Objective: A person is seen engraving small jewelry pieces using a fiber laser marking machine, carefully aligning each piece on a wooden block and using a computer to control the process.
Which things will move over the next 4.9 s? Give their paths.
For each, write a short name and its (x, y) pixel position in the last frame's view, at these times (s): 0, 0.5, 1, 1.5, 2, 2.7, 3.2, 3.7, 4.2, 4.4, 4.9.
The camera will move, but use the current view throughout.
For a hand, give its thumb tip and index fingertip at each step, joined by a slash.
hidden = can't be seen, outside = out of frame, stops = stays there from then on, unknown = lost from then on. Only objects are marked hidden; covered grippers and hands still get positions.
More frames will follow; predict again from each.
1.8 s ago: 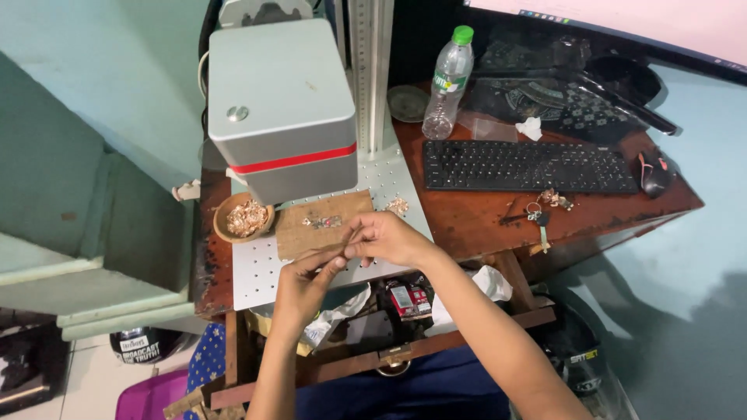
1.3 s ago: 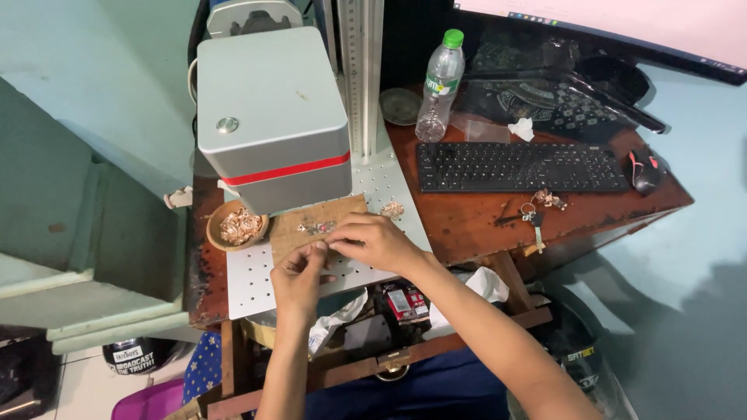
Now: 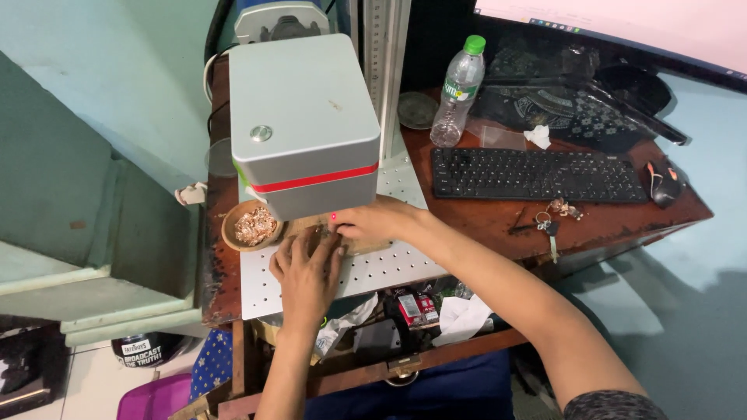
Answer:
left hand: (340, 252)/(335, 239) (342, 252)/(336, 239) (305, 255)/(300, 245) (300, 269)/(281, 250) stops
right hand: (339, 234)/(335, 233) (333, 230)/(333, 230) (334, 226)/(330, 226) (390, 253)/(392, 228) (391, 248)/(390, 233) (390, 246)/(390, 233) (389, 246)/(389, 232) (460, 205)/(471, 195) (415, 208)/(419, 196) (384, 218)/(383, 207) (332, 240)/(344, 234)

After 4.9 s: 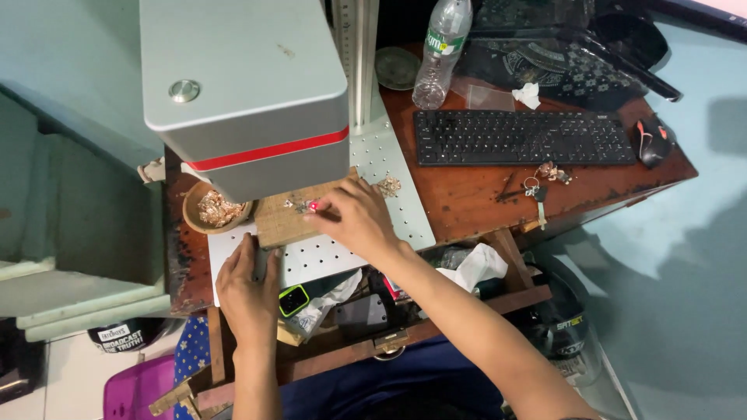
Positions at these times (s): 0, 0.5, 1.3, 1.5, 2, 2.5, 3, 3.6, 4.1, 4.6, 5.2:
small rose-gold jewelry piece: (288, 203) (288, 203) (307, 215) (312, 218) (325, 226) (325, 243) (316, 249) (305, 248) (311, 209) stops
left hand: (275, 253)/(247, 234) (281, 225)/(274, 214) (292, 210)/(279, 221) (294, 208)/(290, 212) (316, 230)/(316, 227) (320, 247)/(315, 233) (312, 250)/(309, 251) (305, 251)/(310, 249) (274, 259)/(276, 247) (269, 267)/(269, 256) (270, 267)/(272, 255)
right hand: (307, 219)/(320, 211) (311, 209)/(313, 203) (329, 199)/(325, 190) (378, 183)/(374, 176) (341, 233)/(328, 220) (345, 240)/(339, 239) (334, 250)/(333, 245) (314, 247)/(307, 244) (314, 207)/(315, 205) (329, 178)/(302, 183) (308, 184)/(309, 187)

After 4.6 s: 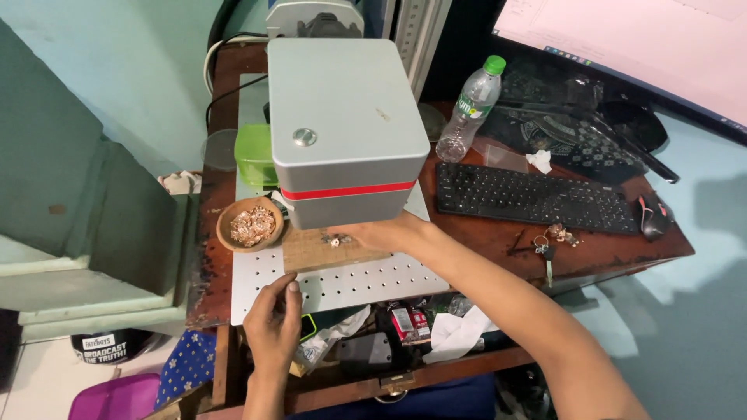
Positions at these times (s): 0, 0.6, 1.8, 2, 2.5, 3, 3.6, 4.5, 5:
left hand: (294, 288)/(296, 277) (296, 288)/(297, 276) (292, 286)/(292, 277) (297, 286)/(297, 276) (291, 289)/(290, 278) (299, 281)/(286, 268) (296, 277)/(281, 260) stops
right hand: (360, 211)/(334, 213) (339, 214)/(338, 216) (352, 217)/(340, 232) (350, 213)/(352, 234) (349, 230)/(339, 242) (382, 244)/(385, 218) (389, 264)/(392, 241) (394, 260)/(396, 244) (393, 260)/(396, 243)

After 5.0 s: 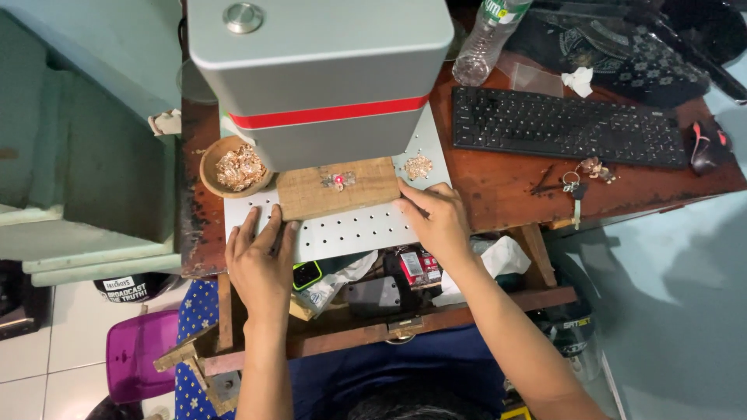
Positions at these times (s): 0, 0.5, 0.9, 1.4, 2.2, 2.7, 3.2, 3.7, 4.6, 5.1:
small rose-gold jewelry piece: (338, 183) (338, 183) (338, 183) (338, 183) (338, 183) (335, 182) (350, 242) (382, 361) (399, 392) (392, 383)
left hand: (294, 224)/(276, 208) (294, 224)/(276, 209) (295, 225)/(277, 208) (293, 228)/(274, 209) (292, 228)/(274, 209) (294, 232)/(268, 208) (321, 290)/(319, 270) (381, 367)/(380, 351) (396, 385)/(407, 381) (388, 371)/(398, 375)
right hand: (398, 204)/(401, 185) (399, 203)/(401, 185) (399, 204)/(400, 186) (485, 162)/(493, 159) (376, 192)/(378, 182) (336, 190)/(344, 181) (342, 279)/(351, 265) (385, 355)/(402, 330) (410, 393)/(433, 372) (402, 392)/(429, 367)

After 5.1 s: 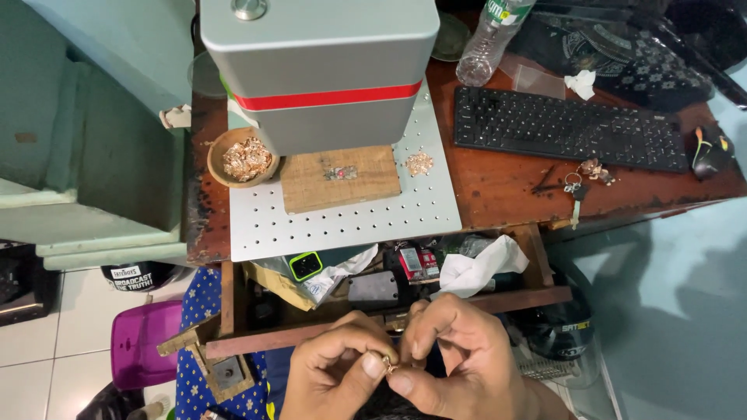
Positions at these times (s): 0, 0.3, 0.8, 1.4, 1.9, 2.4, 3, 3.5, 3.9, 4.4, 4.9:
small rose-gold jewelry piece: (388, 365) (381, 331) (415, 163) hidden hidden hidden hidden hidden hidden hidden hidden
left hand: (384, 354)/(394, 359) (376, 326)/(384, 328) (242, 196)/(243, 188) (281, 162)/(262, 155) (280, 158)/(268, 156) (283, 156)/(268, 158) (282, 158)/(276, 149) (268, 141)/(274, 127) (257, 124)/(271, 113) (267, 117)/(275, 122) (277, 122)/(275, 138)
right hand: (397, 373)/(424, 351) (385, 337)/(394, 315) (416, 174)/(416, 158) (409, 180)/(402, 172) (405, 180)/(395, 173) (403, 185)/(394, 181) stops

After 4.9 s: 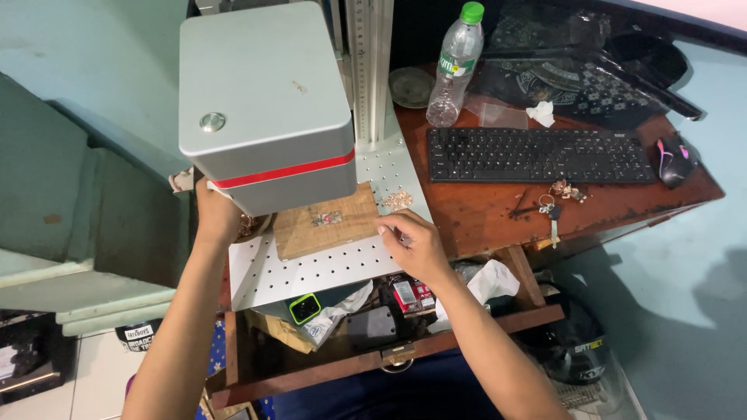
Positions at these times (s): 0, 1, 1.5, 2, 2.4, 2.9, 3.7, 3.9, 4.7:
left hand: (264, 181)/(265, 195) (345, 211)/(330, 218) (332, 212)/(328, 211) (327, 210)/(326, 204) (320, 214)/(320, 208) (323, 217)/(324, 208) (260, 256)/(302, 239) (265, 266)/(321, 235) (311, 287)/(346, 251)
right hand: (380, 226)/(370, 222) (381, 227)/(371, 223) (381, 227)/(371, 223) (382, 227)/(371, 223) (381, 228)/(371, 223) (381, 228)/(371, 223) (359, 255)/(351, 250) (329, 306)/(322, 301) (337, 307)/(338, 303)

